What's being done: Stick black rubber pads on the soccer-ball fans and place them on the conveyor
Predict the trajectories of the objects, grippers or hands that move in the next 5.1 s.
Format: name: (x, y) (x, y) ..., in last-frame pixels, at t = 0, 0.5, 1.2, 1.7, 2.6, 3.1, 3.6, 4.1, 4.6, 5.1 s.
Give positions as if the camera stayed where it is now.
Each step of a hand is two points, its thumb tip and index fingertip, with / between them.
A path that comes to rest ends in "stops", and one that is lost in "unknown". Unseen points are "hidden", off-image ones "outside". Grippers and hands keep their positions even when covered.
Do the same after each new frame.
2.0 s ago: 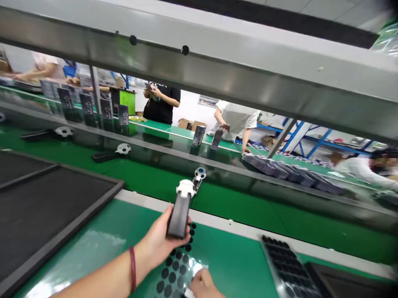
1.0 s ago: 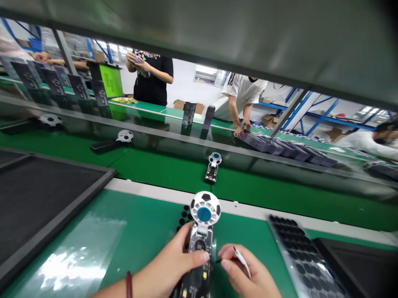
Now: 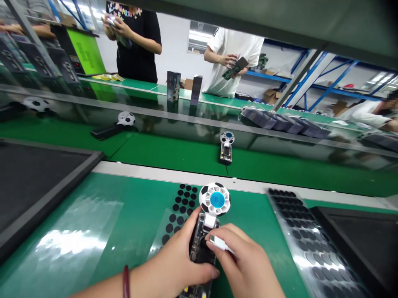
soccer-ball handheld fan: (206, 233) (206, 233) (204, 233) (200, 230) (197, 228) (115, 123) (127, 123) stops
soccer-ball handheld fan: (114, 127) (114, 127) (114, 127) (114, 127) (114, 127) (114, 127) (160, 117) hidden (145, 203) (164, 205)
white USB charging cable: (219, 243) (216, 247) (225, 242) (225, 231) (210, 242) (200, 217) (197, 201) (194, 187) (216, 193) (195, 203)
left hand: (216, 273)/(199, 208) (218, 267)/(209, 209) (214, 267)/(205, 208) (202, 234)/(201, 207) (195, 218)/(199, 199) (141, 132)/(140, 131) (176, 134)/(174, 131) (161, 159)/(170, 168) (165, 188)/(180, 200) (175, 195)/(183, 196)
right hand: (214, 243)/(205, 245) (217, 248)/(204, 244) (222, 237)/(216, 227) (229, 223)/(225, 245) (207, 241)/(211, 257) (202, 218)/(195, 209) unknown

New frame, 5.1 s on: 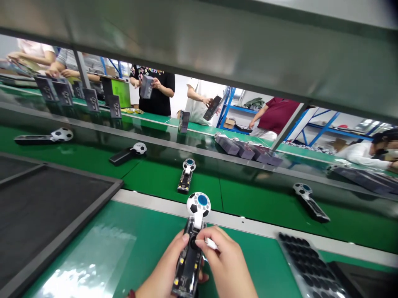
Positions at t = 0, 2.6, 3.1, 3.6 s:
soccer-ball handheld fan: (193, 244) (206, 265) (206, 272) (210, 286)
white USB charging cable: (211, 243) hidden (217, 280) (221, 279)
left hand: (190, 232)/(197, 234) (195, 242)/(207, 261) (201, 246)/(208, 256) (200, 247)/(209, 261)

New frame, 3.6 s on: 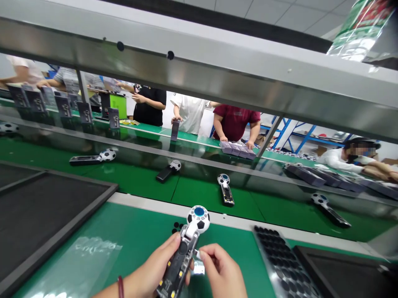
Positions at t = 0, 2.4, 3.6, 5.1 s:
soccer-ball handheld fan: (185, 252) (183, 174) (172, 224) (172, 228)
white USB charging cable: (197, 255) hidden (185, 253) (185, 253)
left hand: (182, 233)/(190, 245) (183, 184)/(187, 187) (174, 224)/(181, 233) (175, 227)/(184, 232)

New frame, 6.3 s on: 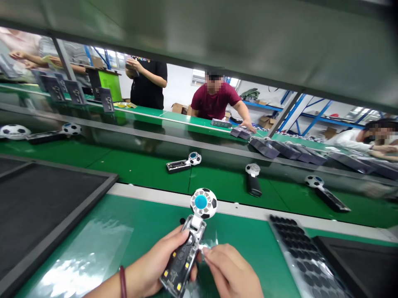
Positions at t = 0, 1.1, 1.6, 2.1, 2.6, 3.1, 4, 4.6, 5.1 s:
soccer-ball handheld fan: (190, 243) (199, 255) (173, 146) (304, 180) stops
soccer-ball handheld fan: (184, 163) (184, 163) (184, 163) (215, 167) (207, 163) (170, 198) (204, 233) stops
white USB charging cable: (205, 252) (205, 257) (219, 246) (186, 233) (198, 255) (216, 287) (216, 287) (216, 287) (212, 280)
left hand: (189, 230)/(195, 238) (199, 230)/(200, 237) (167, 153)/(167, 157) (207, 172)/(206, 168) (195, 178)/(197, 178) (179, 215)/(180, 216) (203, 266)/(195, 247) (203, 264)/(198, 244) (205, 262)/(198, 244)
right hand: (212, 261)/(201, 256) (204, 246)/(205, 259) (212, 250)/(214, 238) (188, 234)/(180, 221) (188, 225)/(182, 220) (192, 222)/(192, 225) (217, 221)/(215, 223) (205, 237)/(201, 246) (205, 240)/(200, 248)

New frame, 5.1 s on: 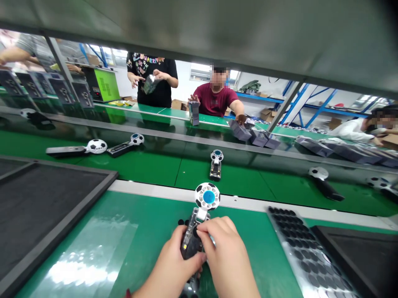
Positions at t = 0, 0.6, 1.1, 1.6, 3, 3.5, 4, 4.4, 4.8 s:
soccer-ball handheld fan: (198, 223) (189, 233) (188, 239) (196, 245) (214, 168) stops
soccer-ball handheld fan: (126, 145) (126, 145) (126, 145) (126, 145) (165, 149) (178, 155) (173, 208) (188, 205) (187, 205)
white USB charging cable: (209, 269) (207, 263) (215, 246) (210, 248) hidden hidden (198, 261) stops
left hand: (203, 252)/(196, 236) (191, 227)/(194, 227) (188, 228)/(195, 232) (192, 230)/(200, 236) (172, 152)/(170, 149) (182, 162)/(185, 167) (186, 209)/(183, 208) (193, 224)/(187, 209) (191, 225)/(188, 211)
right hand: (203, 232)/(198, 239) (209, 261)/(205, 255) (218, 251)/(212, 248) (219, 259)/(213, 251) unknown

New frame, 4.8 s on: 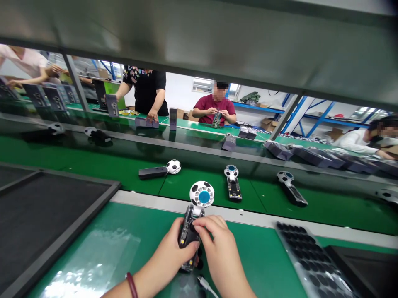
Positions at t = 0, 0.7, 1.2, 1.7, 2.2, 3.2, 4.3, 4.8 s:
soccer-ball handheld fan: (195, 222) (193, 221) (192, 225) (188, 233) (199, 251) (177, 169) (184, 170) (184, 170)
soccer-ball handheld fan: (160, 171) (160, 171) (160, 171) (160, 171) (160, 171) (160, 171) (201, 184) (203, 242)
white USB charging cable: (206, 285) (206, 285) (206, 285) (211, 262) (213, 266) (216, 258) (226, 257) (232, 257)
left hand: (196, 242)/(192, 226) (196, 241)/(193, 226) (196, 237)/(191, 220) (187, 226)/(191, 232) (196, 238)/(201, 246) (176, 168)/(174, 165) (201, 182)/(203, 189) (203, 263)/(196, 238)
right hand: (201, 228)/(192, 228) (200, 227)/(194, 229) (206, 230)/(208, 222) (214, 263)/(210, 261) (217, 269)/(216, 269) (206, 253)/(203, 259) unknown

